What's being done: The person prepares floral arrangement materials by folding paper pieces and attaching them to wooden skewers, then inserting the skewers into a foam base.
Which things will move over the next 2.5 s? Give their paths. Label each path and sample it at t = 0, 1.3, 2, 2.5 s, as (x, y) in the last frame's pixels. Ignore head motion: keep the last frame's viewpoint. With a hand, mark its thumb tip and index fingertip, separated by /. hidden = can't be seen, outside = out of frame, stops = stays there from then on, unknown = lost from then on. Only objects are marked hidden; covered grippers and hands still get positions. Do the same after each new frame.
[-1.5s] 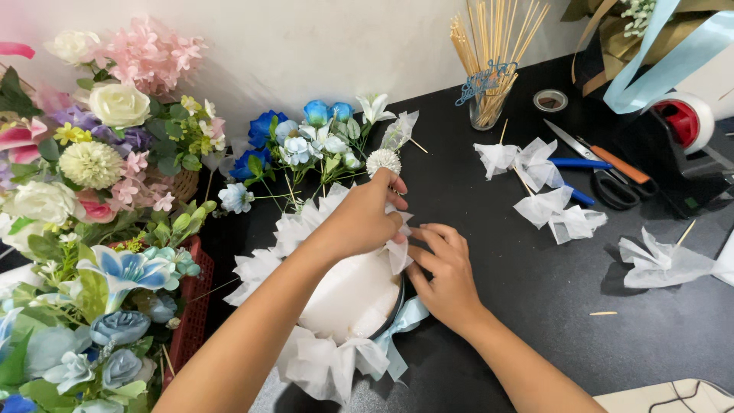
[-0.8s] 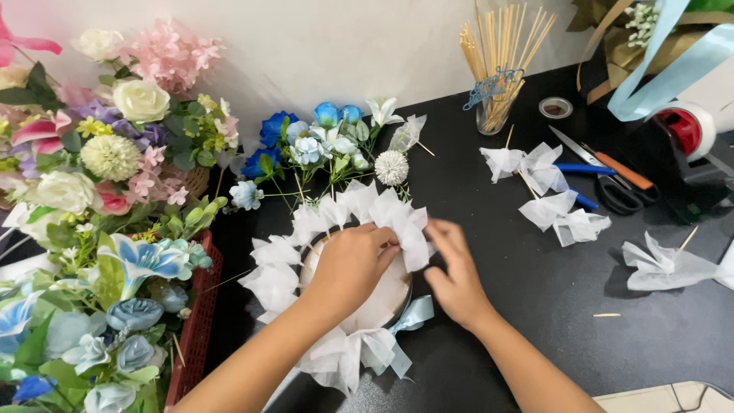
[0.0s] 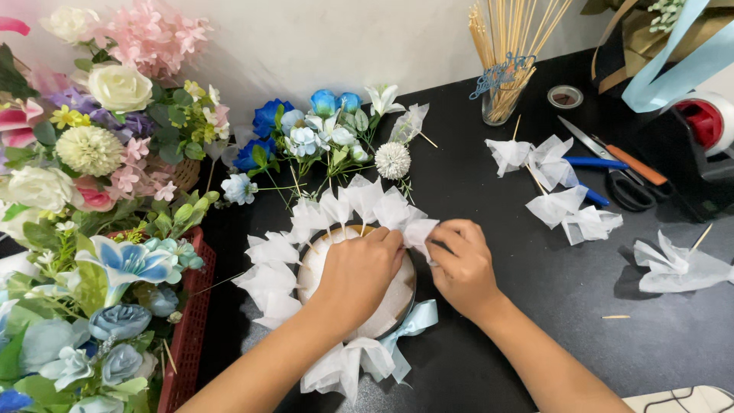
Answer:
white paper ruffle on a skewer: (420, 235) (413, 236) (415, 251) (412, 247)
left hand: (401, 249)/(389, 255) (364, 231)/(386, 223) (364, 243)/(414, 229) (384, 230)/(395, 236)
right hand: (436, 240)/(427, 248) (413, 271)/(404, 262) (409, 277)/(429, 234) (405, 273)/(411, 243)

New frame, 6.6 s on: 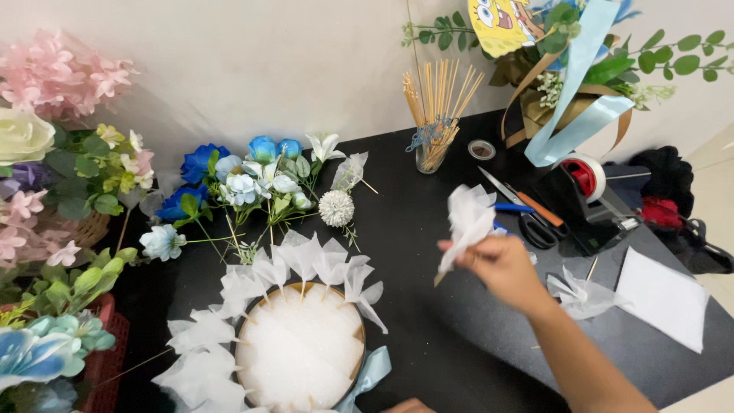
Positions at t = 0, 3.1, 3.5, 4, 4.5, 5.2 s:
white paper ruffle on a skewer: (468, 224) (437, 223) (426, 304) (423, 341) (421, 343) (429, 325)
right hand: (456, 259)/(447, 256) (433, 242)/(435, 232) (426, 310)/(428, 312) (425, 344)/(426, 354) (416, 349)/(417, 342) (427, 337)/(434, 335)

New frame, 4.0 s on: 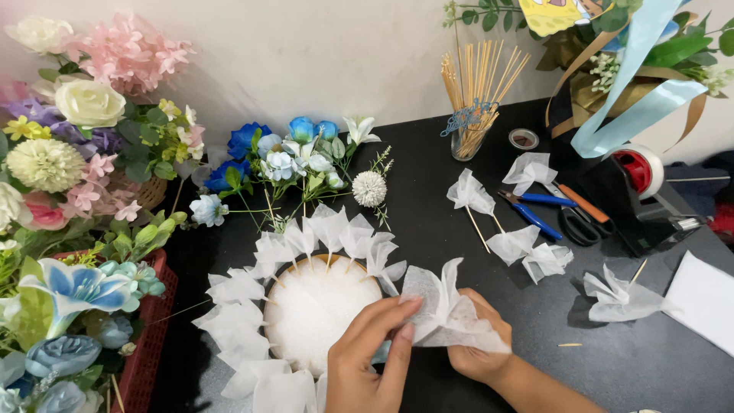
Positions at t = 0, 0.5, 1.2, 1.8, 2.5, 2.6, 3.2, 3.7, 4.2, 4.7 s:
white paper ruffle on a skewer: (445, 312) (443, 316) (454, 302) (499, 258) (470, 243) (464, 234) (433, 222) stops
white paper ruffle on a skewer: hidden hidden hidden hidden hidden hidden hidden hidden (231, 142) (256, 106)
left hand: (406, 328)/(420, 303) (405, 321)/(418, 297) (434, 348)/(419, 305) (459, 373)/(459, 331) (299, 320)/(325, 282) (219, 244)/(258, 224) (235, 190)/(230, 174) (206, 178)/(210, 162) (232, 152)/(231, 147) (244, 123)/(251, 102)
right hand: (448, 318)/(448, 328) (439, 325)/(441, 319) (452, 316)/(459, 315) (464, 270)/(464, 267) (442, 266)/(450, 262) (437, 257)/(441, 252) (429, 245)/(431, 243) stops

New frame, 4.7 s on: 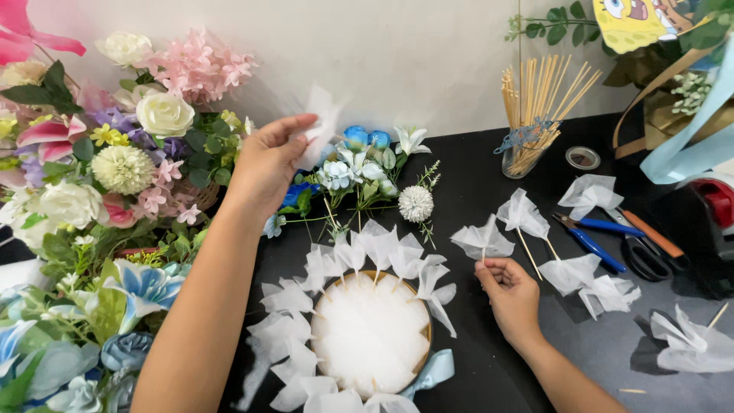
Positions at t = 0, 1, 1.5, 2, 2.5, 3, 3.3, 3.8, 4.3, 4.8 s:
white paper ruffle on a skewer: (319, 124) (533, 383) (517, 410) (527, 408) (589, 338) (517, 329) (517, 318) (508, 316) (504, 314) (498, 310)
left hand: (306, 140)/(314, 119) (499, 394)/(550, 406) outside/(536, 409) outside/(574, 411) (478, 379)/(482, 339) (359, 322)/(403, 315) (399, 328)/(410, 323) (401, 340)/(411, 319) stops
right hand: (479, 266)/(480, 265) (496, 375)/(513, 365) outside/(505, 389) outside/(489, 400) (519, 361)/(516, 356) (464, 337)/(461, 336) (465, 323)/(464, 325) (460, 323)/(462, 318) (456, 323)/(458, 320) (451, 322)/(458, 320)

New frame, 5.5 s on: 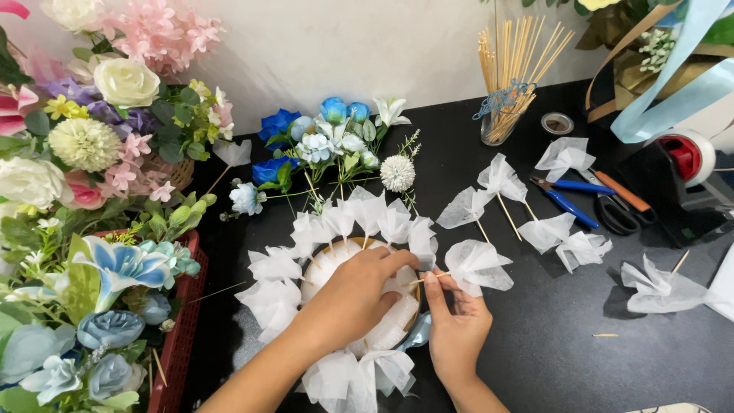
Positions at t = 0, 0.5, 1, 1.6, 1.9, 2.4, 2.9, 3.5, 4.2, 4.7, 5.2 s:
white paper ruffle on a skewer: (476, 266) (475, 263) (467, 261) (450, 267) (449, 267) (444, 277) (440, 280) (437, 282) (430, 290) (431, 286) (433, 278)
left hand: (393, 299)/(417, 269) (395, 299)/(422, 269) (393, 296)/(421, 270) (393, 299)/(410, 282) (404, 295)/(413, 281) (411, 288)/(406, 298) (413, 290)/(413, 292) (416, 294)/(416, 290) (406, 290)/(403, 295) (409, 294)/(398, 302) (431, 292)/(403, 303)
right hand: (430, 281)/(436, 280) (442, 273)/(452, 258) (434, 273)/(440, 273) (419, 275)/(415, 281) (418, 275)/(416, 283) (410, 301)/(421, 307) (412, 303)/(432, 285) (413, 305)/(434, 287) (408, 307)/(430, 288) (446, 309)/(441, 281) (423, 287)/(418, 288)

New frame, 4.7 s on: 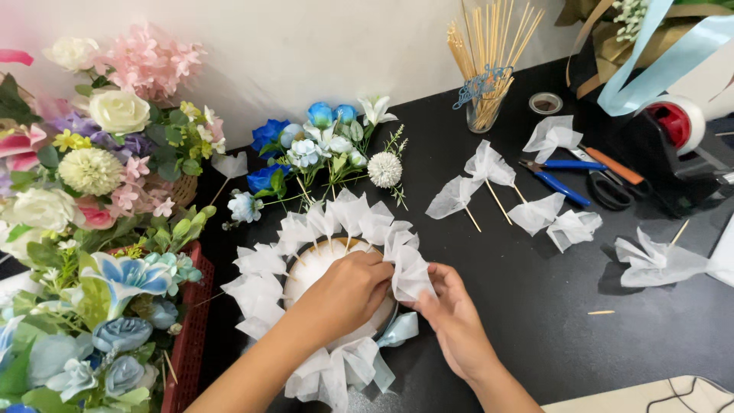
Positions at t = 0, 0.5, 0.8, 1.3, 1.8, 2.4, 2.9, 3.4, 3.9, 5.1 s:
white paper ruffle on a skewer: (409, 273) (413, 263) (409, 244) (405, 263) (405, 260) (406, 262) (401, 260) (400, 250) (406, 255) (414, 253)
left hand: (388, 282)/(378, 291) (403, 278)/(379, 291) (400, 269)/(385, 279) (407, 290)/(404, 294) (392, 248)/(388, 246) (402, 213)/(402, 206) (370, 279)/(372, 272) (387, 275)/(390, 273) (391, 276)/(387, 274) (251, 168)/(242, 175)
right hand: (424, 294)/(422, 268) (407, 275)/(404, 277) (405, 259)/(402, 281) (399, 273)/(395, 285) (400, 279)/(404, 293) (403, 279)/(398, 290) (412, 310)/(396, 284) (404, 298)/(394, 272) (407, 301)/(392, 296) (451, 274)/(423, 265)

